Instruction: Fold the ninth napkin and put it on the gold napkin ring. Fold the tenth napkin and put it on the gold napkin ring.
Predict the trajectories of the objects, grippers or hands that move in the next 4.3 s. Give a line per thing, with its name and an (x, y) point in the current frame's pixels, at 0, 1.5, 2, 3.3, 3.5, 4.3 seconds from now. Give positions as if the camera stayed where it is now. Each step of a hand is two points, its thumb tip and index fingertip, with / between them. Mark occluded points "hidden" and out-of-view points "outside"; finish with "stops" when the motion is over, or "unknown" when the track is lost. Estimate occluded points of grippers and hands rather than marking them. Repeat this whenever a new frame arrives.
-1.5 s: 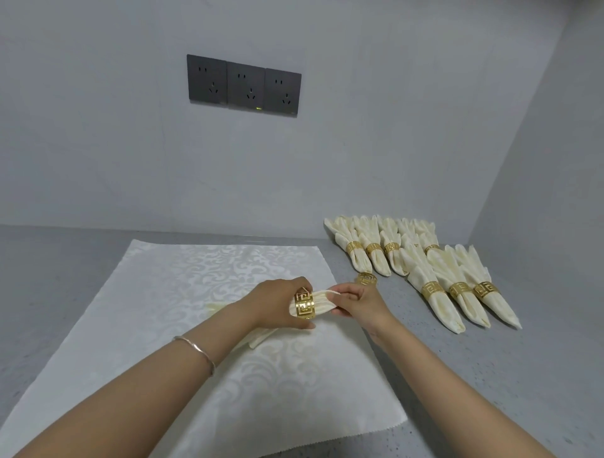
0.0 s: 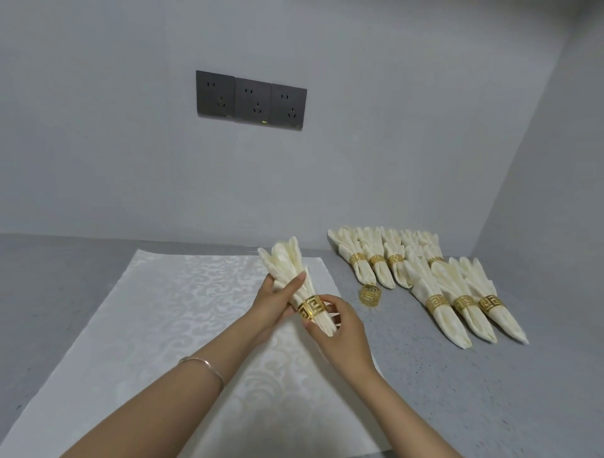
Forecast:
cream cloth napkin: (298, 286) (413, 297) stops
gold napkin ring: (311, 307) (420, 303) stops
cream cloth napkin: (208, 330) (208, 330) (223, 344) (263, 354) (262, 352) (254, 340)
left hand: (306, 275)/(296, 271) (342, 396)/(334, 346) outside/(264, 406) (186, 299)/(183, 298) (189, 290)/(186, 287) (215, 294)/(217, 277)
right hand: (304, 318)/(316, 296) (361, 370)/(354, 355) (310, 456)/(288, 417) (325, 310)/(338, 317) (318, 302)/(322, 302) (297, 296)/(297, 287)

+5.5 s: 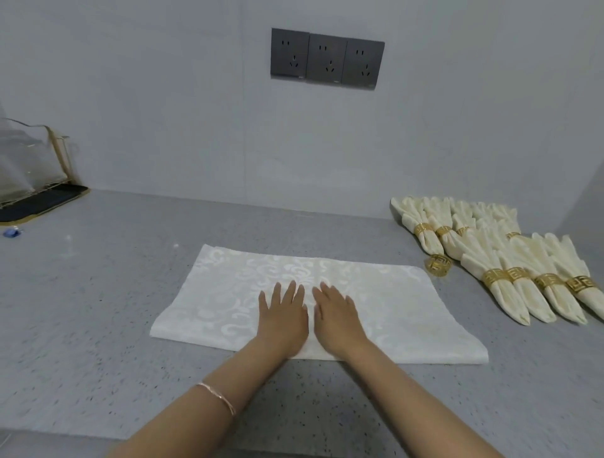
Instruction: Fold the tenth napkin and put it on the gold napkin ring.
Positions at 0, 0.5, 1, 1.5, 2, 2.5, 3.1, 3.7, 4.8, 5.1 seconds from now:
cream cloth napkin: (313, 304) (313, 304) (313, 304) (312, 306) (312, 301) (348, 297) (344, 305) (346, 310) stops
left hand: (303, 302)/(300, 279) (243, 299)/(229, 274) (224, 298)/(189, 276) (223, 296)/(186, 274) (199, 277)/(173, 257) unknown
right hand: (318, 301)/(316, 281) (383, 315)/(392, 292) (340, 293)/(350, 272) (245, 263)/(265, 251) (220, 251)/(224, 252) (308, 325)/(295, 320) (309, 348)/(298, 346) (288, 291)/(281, 272) (401, 284)/(436, 277) (401, 284)/(422, 283)

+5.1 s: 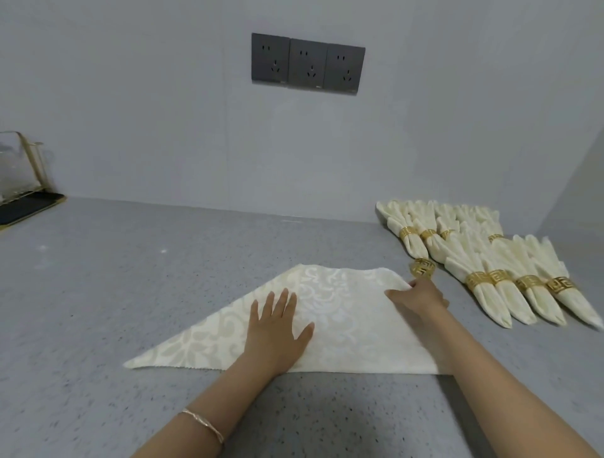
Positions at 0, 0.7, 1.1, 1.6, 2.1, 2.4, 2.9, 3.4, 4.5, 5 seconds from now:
cream cloth napkin: (330, 323) (309, 328) (313, 329) (314, 329) (314, 329) (314, 329) (304, 325) (291, 317) (281, 310) (281, 310)
left hand: (310, 320)/(292, 288) (301, 311)/(295, 289) (307, 318)/(308, 293) (310, 326)/(305, 296) (310, 326)/(306, 296) (316, 330)/(306, 296) (318, 359)/(313, 356) (328, 358)/(312, 358) (314, 343)/(313, 309) (312, 346)/(311, 311)
right hand: (386, 289)/(407, 287) (335, 357)/(327, 346) (329, 365)/(320, 356) (318, 290)/(318, 272) (387, 339)/(384, 311) (395, 353)/(387, 318) (384, 381)/(358, 353) (371, 270)/(374, 255) (339, 316)/(322, 297) (358, 331)/(350, 303)

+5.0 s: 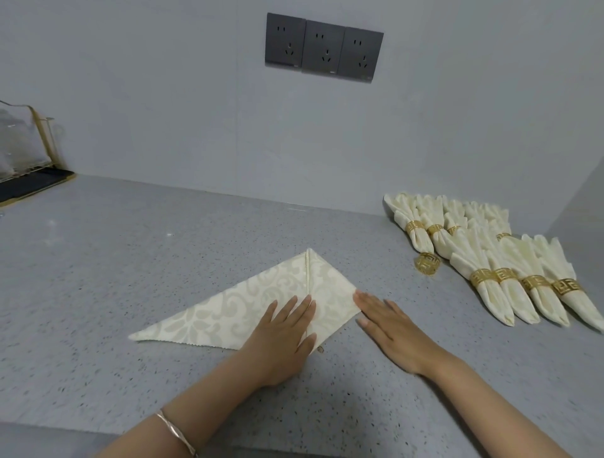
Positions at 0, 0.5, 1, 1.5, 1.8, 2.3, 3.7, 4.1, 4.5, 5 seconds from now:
cream cloth napkin: (285, 295) (278, 299) (306, 321) (320, 297) (327, 298) (326, 312) (329, 308) (329, 308) (328, 306) (321, 296)
left hand: (314, 332)/(314, 298) (302, 288)/(302, 278) (252, 320)/(286, 321) (288, 300)/(262, 315) (287, 300)/(278, 301) (286, 271)/(288, 262) (317, 310)/(310, 279) (315, 319)/(320, 283) (312, 315)/(327, 286) (320, 314)/(326, 289)
right hand: (360, 320)/(353, 292) (300, 361)/(291, 352) (363, 348)/(356, 340) (350, 335)/(361, 344) (355, 292)/(356, 283) (359, 295)/(360, 290) (336, 289)/(330, 271) (343, 284)/(339, 260) (369, 333)/(353, 315) (351, 299)/(358, 303)

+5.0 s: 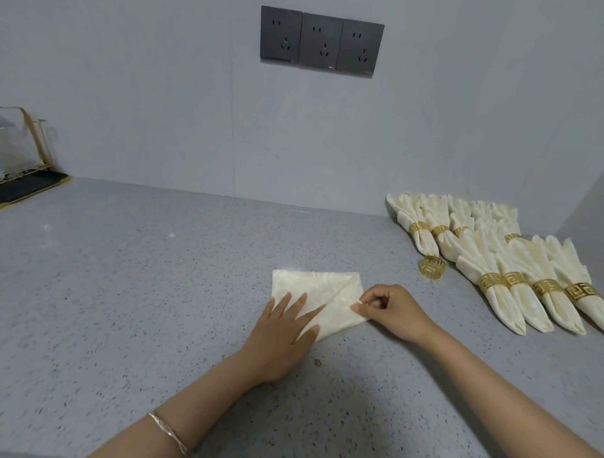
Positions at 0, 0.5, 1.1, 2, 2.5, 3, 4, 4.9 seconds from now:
cream cloth napkin: (319, 304) (321, 306) (335, 324) (355, 337) (350, 335) (351, 330) (353, 321) (351, 310)
left hand: (318, 324)/(325, 297) (310, 324)/(321, 291) (310, 294)/(302, 274) (340, 318)/(349, 291) (336, 355)/(344, 313) (331, 358)/(325, 335) (345, 307)/(356, 294) (344, 358)/(356, 277)
right hand: (351, 307)/(358, 312) (348, 310)/(357, 312) (356, 297)/(359, 287) (394, 347)/(378, 331) (386, 382)/(379, 351) (382, 373)/(394, 366) (375, 339)/(365, 315) (358, 323)/(350, 326)

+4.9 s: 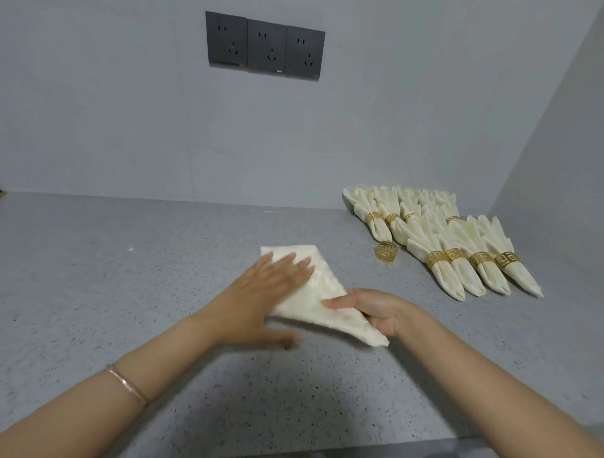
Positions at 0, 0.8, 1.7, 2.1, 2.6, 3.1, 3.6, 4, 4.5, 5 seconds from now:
cream cloth napkin: (313, 295) (305, 317) (317, 306) (320, 302) (332, 268) (323, 255) (326, 260) (317, 278) (315, 283) (308, 262)
gold napkin ring: (386, 251) (386, 251) (386, 251) (386, 251) (386, 251) (391, 244) (347, 260) (334, 278) (321, 285) (316, 270)
left hand: (308, 338)/(315, 264) (314, 355)/(315, 298) (303, 286)/(306, 257) (328, 322)/(334, 288) (334, 264)/(335, 260) (324, 254)/(324, 248) (327, 259)/(328, 252) (342, 294)/(341, 260) (325, 295)/(334, 272) (291, 240)/(247, 210)
right hand: (320, 306)/(315, 311) (323, 354)/(316, 330) (331, 318)/(340, 308) (329, 306)/(347, 303) (390, 252)/(392, 253) (378, 242)/(390, 236) (347, 253)/(351, 253) (348, 275)/(350, 270) (351, 290)/(354, 283) (311, 272)/(316, 264)

